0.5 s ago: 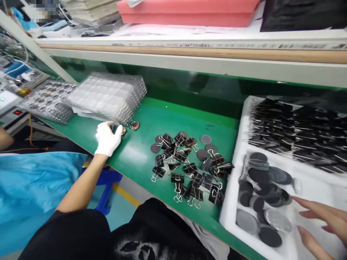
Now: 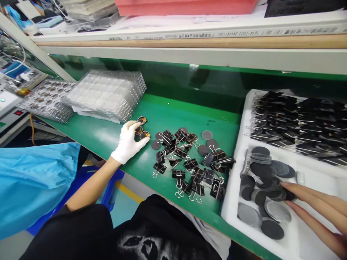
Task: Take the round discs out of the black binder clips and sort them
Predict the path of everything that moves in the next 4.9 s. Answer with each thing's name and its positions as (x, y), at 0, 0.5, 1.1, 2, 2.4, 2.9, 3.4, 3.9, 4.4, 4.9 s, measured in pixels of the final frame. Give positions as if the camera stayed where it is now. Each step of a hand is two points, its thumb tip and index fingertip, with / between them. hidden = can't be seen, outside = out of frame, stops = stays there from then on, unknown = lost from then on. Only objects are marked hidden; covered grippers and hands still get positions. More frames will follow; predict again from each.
round watch case with orange insert: (145, 135) (151, 133) (207, 133) (236, 126) (234, 137) (239, 140) (250, 134) (245, 136) (255, 127) (259, 120)
dark gray round disc: hidden (313, 173) (225, 133) (239, 126) (235, 136) (240, 139) (251, 133) (246, 134) (256, 127) (260, 118)
black binder clip: hidden hidden hidden hidden (228, 121) (230, 125) (232, 132) (230, 135) (273, 117) (281, 116)
left hand: (146, 137)/(140, 124) (154, 139)/(152, 131) (214, 146)/(204, 128) (201, 132)/(187, 133) (220, 109)/(201, 122) (222, 132)/(197, 129) (219, 138)/(201, 137) (220, 141)/(200, 139) (192, 128)/(174, 126) (185, 140)/(174, 137)

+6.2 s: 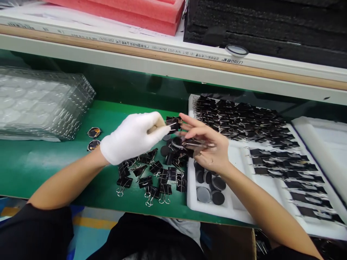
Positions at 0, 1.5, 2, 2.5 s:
round watch case with orange insert: (179, 143) (185, 122) (162, 121) (151, 123)
dark gray round disc: (179, 142) (185, 122) (162, 121) (151, 122)
black binder clip: (193, 144) (195, 118) (170, 117) (160, 121)
black binder clip: (173, 125) (141, 123) stops
left hand: (167, 129)/(157, 134) (141, 116)/(127, 126) (145, 99)/(141, 104) (138, 103)/(138, 101)
right hand: (182, 148)/(186, 140) (180, 119)/(188, 116) (160, 122)/(163, 118) (157, 127)/(154, 119)

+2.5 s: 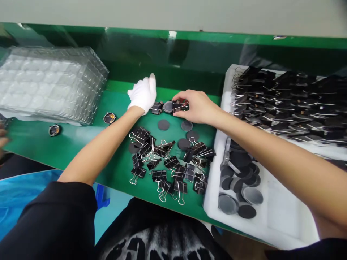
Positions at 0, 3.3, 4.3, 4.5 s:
round watch case with orange insert: (108, 134) (108, 134) (193, 152) (197, 157)
dark gray round disc: hidden (251, 199) (275, 191) (255, 174)
left hand: (153, 81)/(153, 78) (111, 137)/(96, 123) (194, 158)/(186, 136) (199, 162)/(192, 142)
right hand: (175, 114)/(172, 103) (249, 203)/(243, 187) (269, 195)/(257, 185) (259, 185)/(246, 176)

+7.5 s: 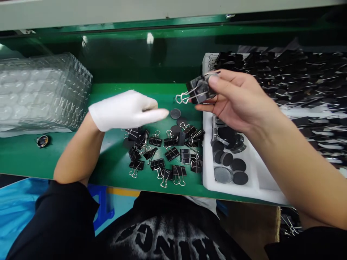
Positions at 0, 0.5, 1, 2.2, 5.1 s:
round watch case with orange insert: (210, 84) (206, 84) (184, 114) (200, 108) hidden
dark gray round disc: (211, 84) (208, 83) (185, 114) (200, 107) hidden
black binder clip: (198, 90) (204, 94) (183, 126) (210, 107) hidden
black binder clip: hidden (164, 108) (180, 96) (185, 111) hidden
left hand: (164, 119)/(154, 123) (162, 100)/(151, 108) (162, 89)/(155, 100) (174, 115)/(157, 125) (113, 118)/(98, 99)
right hand: (203, 79)/(202, 83) (203, 78)/(195, 81) (181, 115)/(172, 108) (191, 118)/(186, 107) (247, 119)/(240, 126)

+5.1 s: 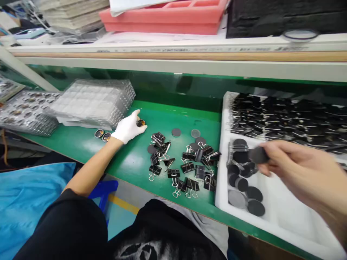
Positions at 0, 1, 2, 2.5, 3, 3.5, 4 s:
round watch case with orange insert: (140, 123) (206, 127) (219, 135) (220, 125) (232, 112) (244, 107) (220, 128)
dark gray round disc: (259, 155) (205, 129) (212, 137) (217, 126) (229, 114) (244, 106) (216, 130)
black binder clip: hidden hidden (204, 129) (209, 117) (213, 118) (235, 115) (217, 142)
black binder clip: hidden hidden hidden hidden hidden (185, 137) (209, 122)
left hand: (144, 126)/(138, 110) (202, 131)/(216, 105) (205, 121)/(198, 125) (205, 127)/(190, 130) (208, 129)/(191, 133) (197, 130)/(180, 132) (204, 122)/(191, 136)
right hand: (260, 145)/(256, 152) (203, 132)/(203, 122) (210, 141)/(206, 132) (217, 135)/(214, 124) (226, 114)/(224, 115) (239, 106)/(228, 107) (212, 133)/(208, 127)

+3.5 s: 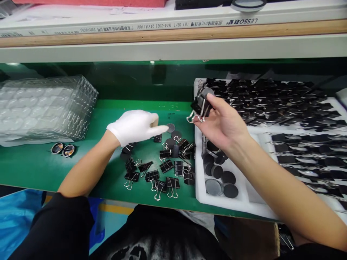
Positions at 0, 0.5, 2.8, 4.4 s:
round watch case with orange insert: (206, 97) (180, 129) (205, 144) hidden
dark gray round disc: (207, 95) (181, 128) (206, 142) hidden
black binder clip: (201, 106) (184, 142) (222, 146) hidden
black binder clip: (157, 137) (175, 119) (187, 142) hidden
left hand: (167, 128)/(151, 132) (168, 120)/(159, 137) (186, 150)/(170, 152) (81, 160)/(73, 150)
right hand: (202, 96)/(193, 99) (176, 133)/(173, 125) (203, 149)/(199, 138) unknown

